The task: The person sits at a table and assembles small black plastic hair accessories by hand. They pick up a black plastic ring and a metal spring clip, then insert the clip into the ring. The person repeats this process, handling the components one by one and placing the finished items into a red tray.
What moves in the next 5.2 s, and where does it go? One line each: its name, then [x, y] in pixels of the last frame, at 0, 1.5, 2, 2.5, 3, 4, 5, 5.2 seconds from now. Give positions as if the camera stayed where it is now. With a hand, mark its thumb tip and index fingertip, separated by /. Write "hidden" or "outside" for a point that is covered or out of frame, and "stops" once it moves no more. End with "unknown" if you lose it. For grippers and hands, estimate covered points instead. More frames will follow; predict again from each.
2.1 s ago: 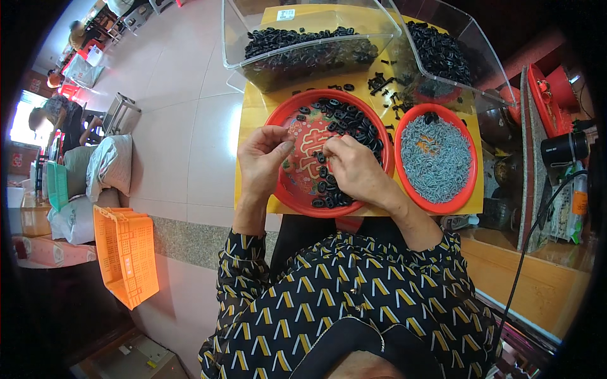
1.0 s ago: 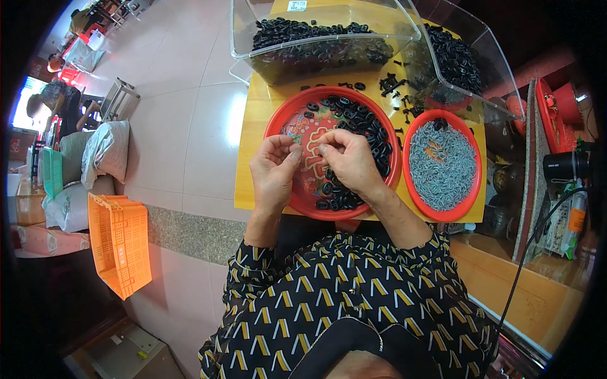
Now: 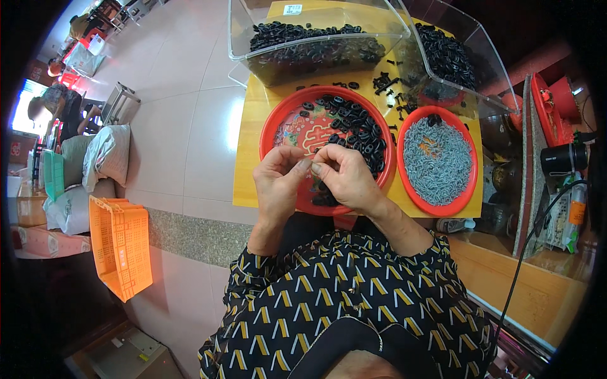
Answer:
small black clip insert: [312, 166] [326, 165] [328, 168] [331, 165] [341, 161] [349, 161] [343, 162] [333, 167]
left hand: [307, 160]/[303, 154] [317, 162]/[312, 155] [323, 166]/[320, 159] [325, 167]/[325, 159] [317, 167]/[317, 159] [328, 170]/[326, 159] [323, 174]/[321, 160] [320, 168]/[318, 157]
right hand: [313, 164]/[315, 167] [329, 168]/[328, 161] [329, 171]/[329, 167] [333, 167]/[332, 165] [344, 163]/[341, 159] [352, 162]/[350, 160] [350, 163]/[347, 157] [342, 166]/[338, 160]

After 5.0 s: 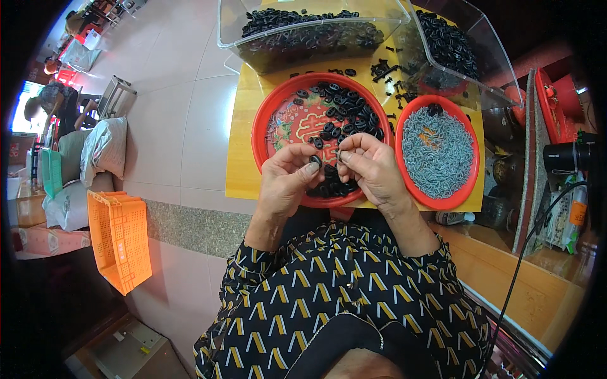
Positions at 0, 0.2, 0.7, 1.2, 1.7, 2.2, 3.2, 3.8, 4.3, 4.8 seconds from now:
black oval plastic ring: [315, 162] [317, 157] [321, 164] [317, 163] [320, 164] [324, 167] [330, 171] [326, 161] stops
small black clip insert: [338, 153] [327, 157] [330, 145] [331, 152] [329, 165] [329, 167] hidden hidden hidden hidden
left hand: [316, 165]/[314, 150] [313, 159]/[312, 147] [320, 173]/[316, 159] [319, 173]/[317, 152] [321, 173]/[318, 154] [325, 177]/[322, 157] [331, 178]/[329, 162] [327, 173]/[324, 148] [325, 175]/[322, 151] [321, 173]/[317, 150]
right hand: [345, 154]/[342, 147] [336, 157]/[333, 151] [338, 145]/[335, 141] [339, 153]/[336, 147] [335, 165]/[334, 160] [333, 167]/[332, 162] [339, 172]/[337, 166] [346, 155]/[336, 153] [336, 164]/[329, 159] [335, 160]/[329, 157]

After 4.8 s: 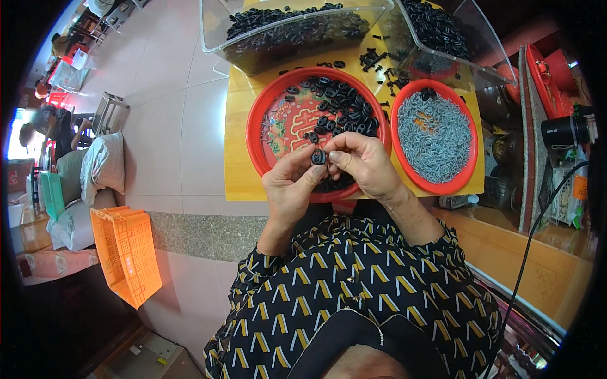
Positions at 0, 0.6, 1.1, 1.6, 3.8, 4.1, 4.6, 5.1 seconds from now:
left hand: [320, 168]/[313, 145] [274, 151]/[267, 139] [286, 134]/[281, 128] [290, 139]/[283, 130] [326, 156]/[325, 145] [326, 152]/[324, 141] [317, 149]/[316, 137] [289, 147]/[290, 138]
right hand: [332, 153]/[326, 152] [432, 56]/[422, 52] [352, 127]/[350, 122] [377, 94]/[380, 90] [337, 148]/[336, 138] [338, 149]/[335, 142] [351, 139]/[352, 131] [463, 42]/[453, 38]

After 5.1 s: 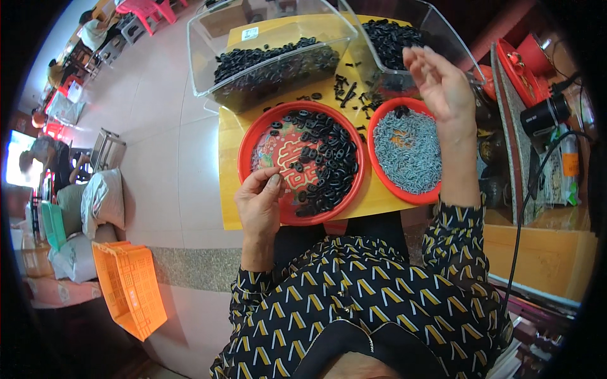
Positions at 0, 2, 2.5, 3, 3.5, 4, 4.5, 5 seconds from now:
small black clip insert: hidden hidden [305, 169] [305, 174] [311, 184] [312, 180] [314, 182] [315, 175]
left hand: [276, 178]/[276, 170] [279, 181]/[277, 174] [288, 179]/[289, 171] [299, 180]/[304, 180] [301, 183]/[307, 182] [301, 181]/[307, 182] [307, 184]/[309, 189] [301, 175]/[304, 175]
right hand: [421, 57]/[411, 55] [323, 175]/[324, 169] [309, 169]/[310, 170] [309, 174]/[307, 174] [314, 186]/[312, 181] [315, 181]/[314, 178] [315, 184]/[315, 181] [320, 173]/[320, 172]

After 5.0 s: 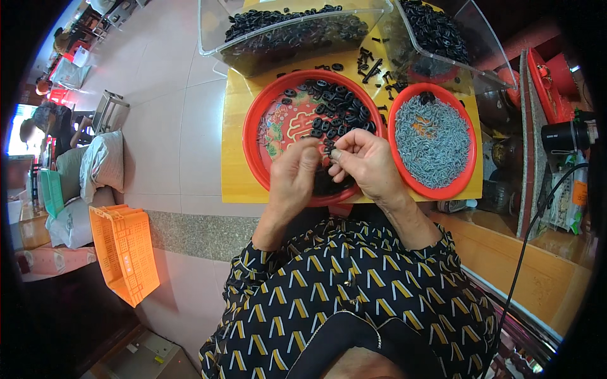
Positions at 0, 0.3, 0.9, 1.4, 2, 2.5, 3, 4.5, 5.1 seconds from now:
black oval plastic ring: [310, 142] [310, 142] [305, 143] [312, 152] [314, 154] [314, 155] [316, 156] [313, 161] [315, 162]
left hand: [313, 150]/[316, 150] [305, 147]/[308, 132] [299, 137]/[305, 136] [313, 161]/[311, 142] [316, 162]/[314, 143] [315, 163]/[314, 144] [318, 165]/[316, 146] [317, 170]/[314, 151] [318, 172]/[314, 152]

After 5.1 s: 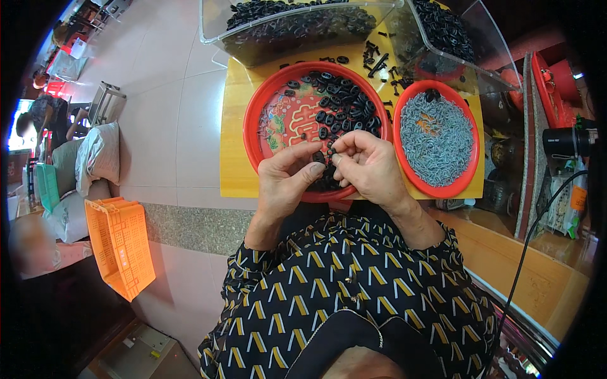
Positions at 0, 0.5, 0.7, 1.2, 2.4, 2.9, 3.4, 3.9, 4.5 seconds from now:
left hand: [321, 167]/[318, 146] [322, 168]/[321, 147] [321, 167]/[320, 147] [323, 169]/[325, 150] [321, 170]/[323, 149] [295, 159]/[291, 140] [282, 135]/[282, 125] [280, 133]/[278, 126] [283, 124]/[282, 118]
right hand: [334, 157]/[334, 150] [330, 159]/[329, 151] [331, 157]/[327, 150] [333, 161]/[326, 153] [325, 161]/[325, 161] [367, 108]/[368, 106] [335, 139]/[338, 134] [339, 138]/[339, 131] [334, 134]/[335, 127]

